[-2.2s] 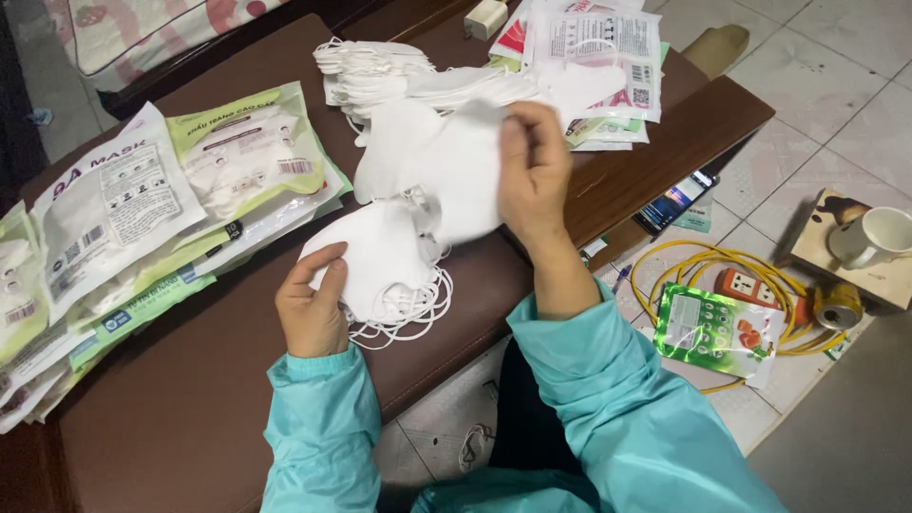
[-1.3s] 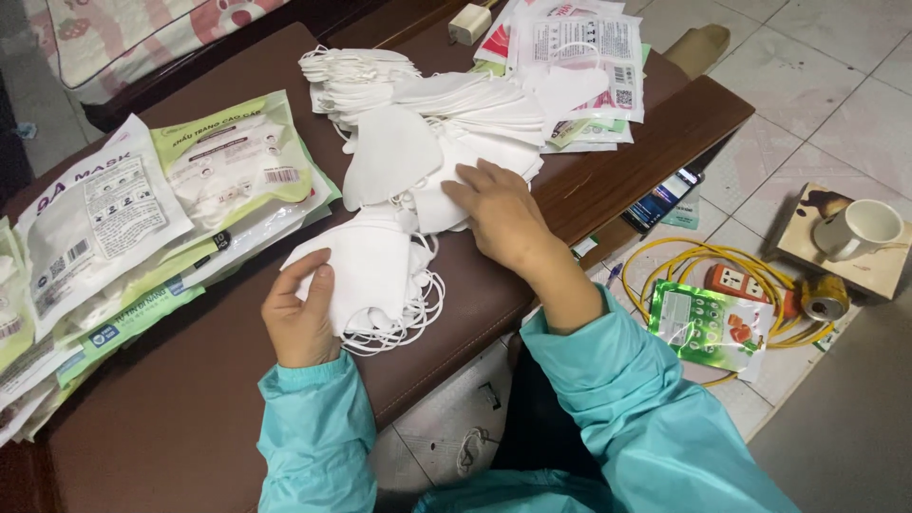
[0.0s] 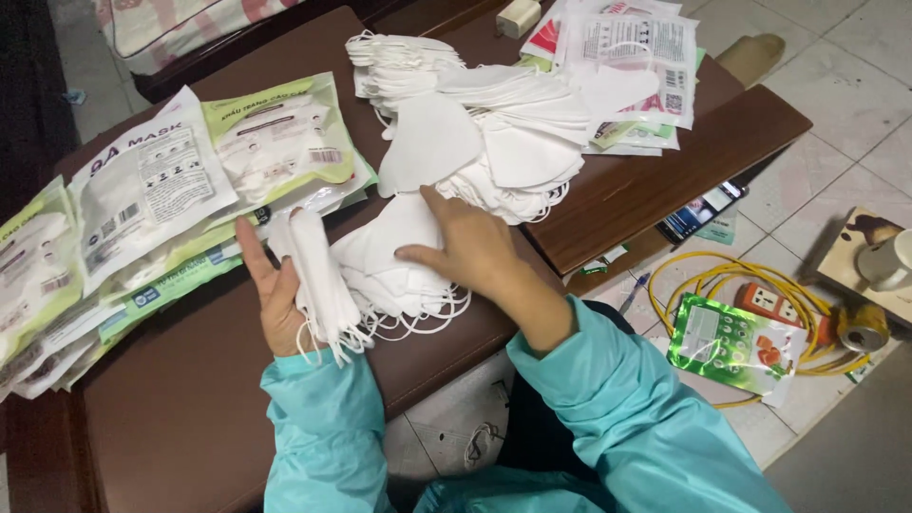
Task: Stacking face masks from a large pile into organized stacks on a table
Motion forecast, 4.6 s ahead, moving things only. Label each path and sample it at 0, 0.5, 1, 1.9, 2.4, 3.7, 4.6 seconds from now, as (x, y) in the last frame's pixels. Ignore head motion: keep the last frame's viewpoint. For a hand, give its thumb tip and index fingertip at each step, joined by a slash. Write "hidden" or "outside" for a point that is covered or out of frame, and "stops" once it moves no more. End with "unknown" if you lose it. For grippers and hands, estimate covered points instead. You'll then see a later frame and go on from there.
stack of white face masks: (319, 282) (329, 289) (374, 274) (376, 262) (379, 263) (390, 257) (391, 268)
bundle of white face masks: (399, 259) (387, 254) (483, 161) stops
white face mask: hidden hidden hidden (476, 135) (371, 237) (386, 244) hidden
white face mask: hidden hidden hidden hidden hidden (466, 152) (397, 253)
left hand: (296, 261)/(246, 225) (297, 261)/(288, 246) (341, 257)/(334, 244) (339, 249)/(333, 236) (347, 242)/(341, 235) (355, 245)/(326, 216) (342, 248)/(360, 234)
right hand: (402, 252)/(427, 192) (384, 273)/(381, 184) (492, 171)/(524, 111) (497, 146)/(518, 104) (417, 211)/(420, 187) (466, 193)/(469, 164) (433, 239)/(421, 207)

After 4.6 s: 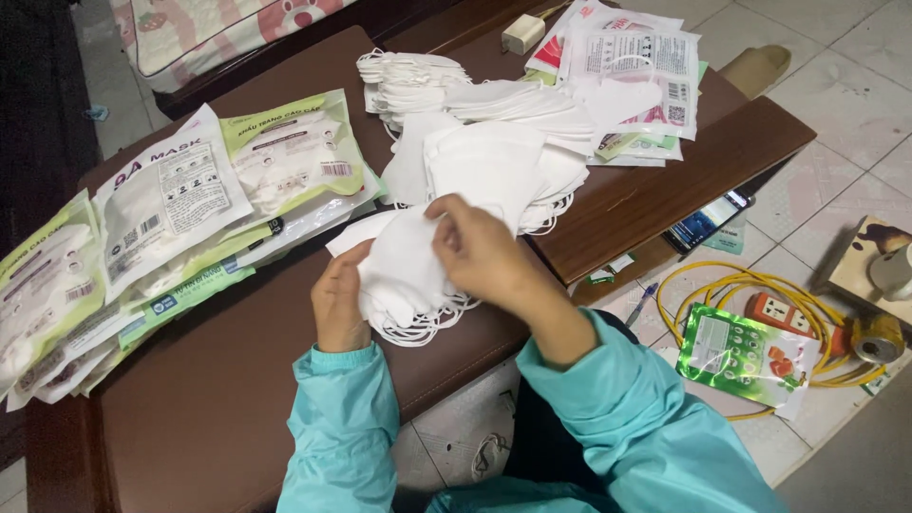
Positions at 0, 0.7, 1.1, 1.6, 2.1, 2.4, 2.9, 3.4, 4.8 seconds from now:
white face mask: (482, 168) (475, 193) (405, 251) (393, 257) hidden hidden hidden hidden hidden
white face mask: hidden hidden (495, 163) (495, 163) (477, 179) (458, 172) (407, 255) hidden hidden
white face mask: hidden hidden hidden hidden hidden hidden (474, 159) (471, 179) (409, 257)
left hand: (352, 259)/(369, 245) (376, 256)/(369, 250) (348, 261)/(355, 256) (348, 253)/(311, 230) (369, 265)/(368, 252) (363, 266)/(376, 255) (372, 259)/(351, 236) (375, 262)/(380, 251) (374, 260)/(377, 246)
right hand: (440, 250)/(428, 219) (501, 182)/(506, 167) (433, 228)/(430, 213) (480, 177)/(496, 135) (502, 175)/(508, 153) (507, 152)/(502, 139) (469, 185)/(472, 161) (502, 171)/(507, 162) (511, 162)/(527, 126)

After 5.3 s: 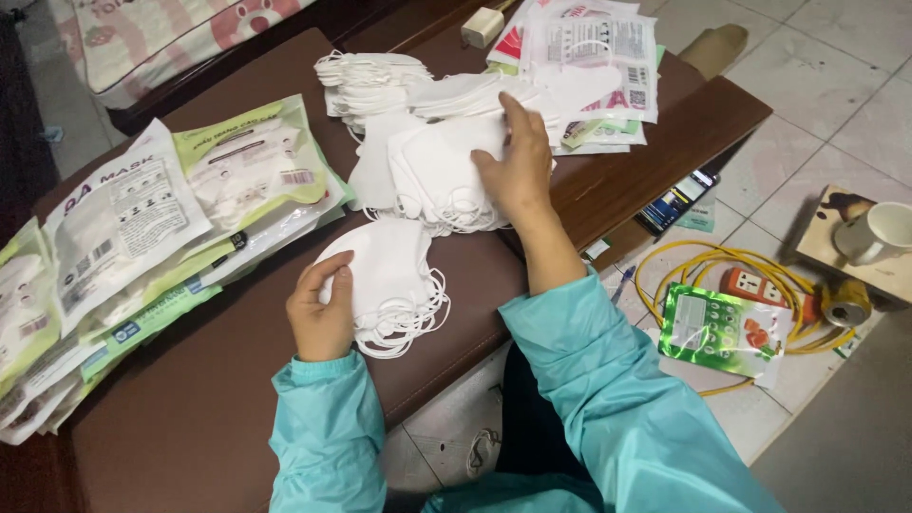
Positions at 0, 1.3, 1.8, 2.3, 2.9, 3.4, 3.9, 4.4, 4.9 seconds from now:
white face mask: (449, 167) (444, 167) (431, 176) (359, 261) (363, 261) hidden hidden hidden hidden
white face mask: hidden hidden hidden (441, 160) (436, 166) (403, 177) (363, 251) (366, 252) hidden
white face mask: hidden hidden hidden hidden hidden hidden (423, 159) (432, 168) (388, 201)
left hand: (345, 270)/(348, 256) (347, 262)/(347, 262) (329, 263)/(325, 255) (339, 263)/(330, 259) (348, 266)/(329, 254) (331, 266)/(276, 240) (339, 264)/(264, 240) (340, 266)/(283, 238) (317, 264)/(287, 239)
right hand: (478, 154)/(504, 94) (476, 157)/(500, 110) (476, 145)/(481, 132) (401, 206)/(398, 187) (467, 181)/(475, 149) (433, 164)/(444, 152) (428, 176)/(441, 151) (466, 163)/(473, 126) (434, 173)/(441, 152)

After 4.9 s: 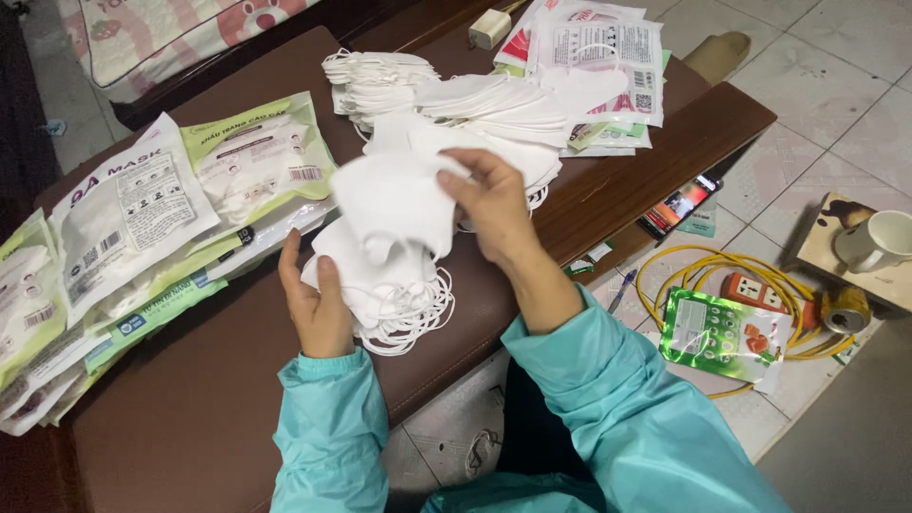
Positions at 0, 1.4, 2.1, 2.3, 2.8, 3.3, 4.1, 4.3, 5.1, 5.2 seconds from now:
white face mask: hidden (407, 158) (411, 144) (442, 120) (367, 272) (371, 272) (368, 276) (361, 276) hidden hidden
white face mask: hidden hidden hidden hidden hidden (493, 161) (501, 210) (447, 279) (372, 275) (380, 274)
left hand: (323, 263)/(294, 238) (350, 263)/(288, 237) (354, 266)/(298, 232) (359, 269)/(360, 257) (292, 265)/(342, 241) (357, 255)/(351, 259) (353, 259)/(352, 248) (356, 260)/(354, 248) (348, 267)/(349, 262) (352, 268)/(353, 266)
right hand: (442, 175)/(448, 154) (391, 236)/(396, 217) (452, 150)/(455, 144) (490, 130)/(490, 122) (412, 226)/(407, 219) (506, 211)/(494, 170) (530, 166)/(523, 170) (451, 234)/(454, 226) (414, 245)/(414, 236) (474, 219)/(471, 211)

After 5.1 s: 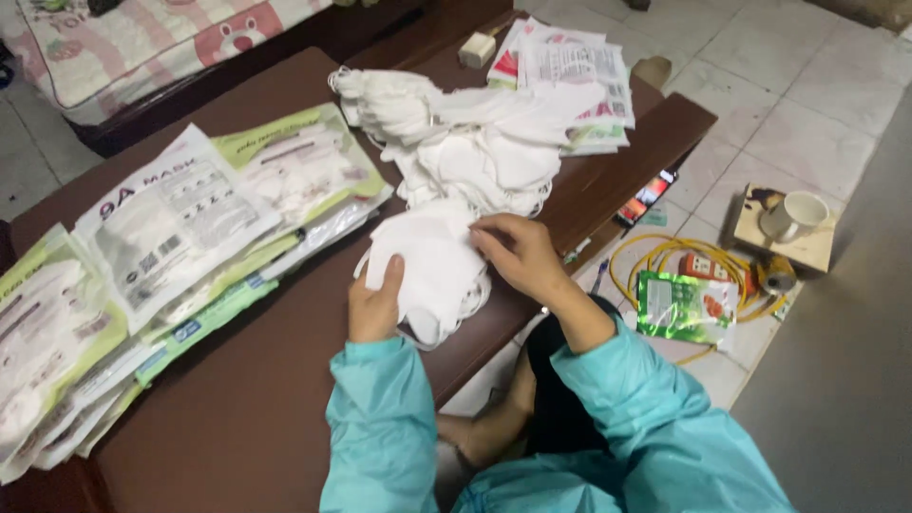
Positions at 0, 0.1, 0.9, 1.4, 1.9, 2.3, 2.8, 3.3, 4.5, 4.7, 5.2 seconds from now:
stack of white face masks: (430, 274) (452, 240) (487, 211) (462, 247) (405, 234) stops
small stack of white face masks: hidden hidden hidden hidden (425, 323) (409, 304) (406, 307) (389, 326) (383, 338) (369, 340) (363, 338)
white face mask: hidden hidden (534, 154) (555, 208) (426, 317) (403, 301) hidden hidden hidden hidden hidden
left hand: (404, 256)/(397, 255) (408, 257)/(401, 258) (400, 266)/(398, 282) (383, 269)/(386, 280) (406, 306)/(405, 326) (375, 287)/(379, 302) (375, 297)/(375, 305) (356, 310)/(359, 311) (353, 343)/(342, 336) (332, 351)/(318, 343) (331, 346)/(324, 333)
right hand: (472, 233)/(471, 225) (523, 209)/(521, 201) (539, 188)/(529, 174) (598, 157)/(589, 148) (409, 278)/(404, 261) (447, 276)/(443, 254) (450, 253)/(451, 249) (421, 279)/(416, 274) (421, 273)/(425, 262) (449, 235)/(462, 187) (472, 207)/(476, 183)

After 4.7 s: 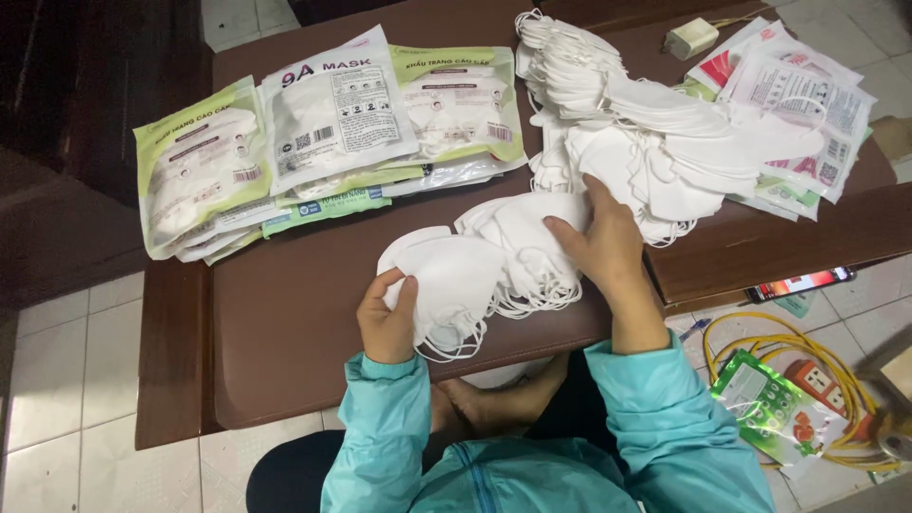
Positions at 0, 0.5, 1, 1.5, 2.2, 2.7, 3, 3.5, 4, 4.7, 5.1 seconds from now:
white face mask: (539, 228) (548, 224) (490, 259) (454, 283) hidden hidden hidden hidden hidden hidden hidden
white face mask: hidden hidden hidden (531, 242) (523, 267) (432, 280) (431, 280) hidden hidden hidden hidden
white face mask: hidden hidden hidden hidden hidden (535, 241) (537, 241) (451, 285) (430, 280) hidden hidden
white face mask: hidden hidden hidden hidden hidden hidden hidden hidden (539, 239) (426, 283) (425, 284)
left hand: (409, 281)/(400, 269) (409, 277)/(408, 264) (433, 277)/(422, 263) (422, 282)/(411, 271) (399, 278)/(403, 269) (404, 287)/(399, 283) (398, 286)/(394, 278) (419, 293)/(408, 282) (392, 283)/(388, 279) (418, 283)/(412, 282) (407, 279)/(398, 277)
right hand: (554, 222)/(589, 179) (589, 205)/(605, 183) (529, 253)/(535, 235) (544, 241)/(552, 222) (553, 235)/(566, 226) (555, 236)/(593, 202) (570, 229)/(584, 211) (492, 270)/(499, 251) (560, 242)/(591, 205) (470, 276)/(478, 263) (549, 243)/(581, 211)

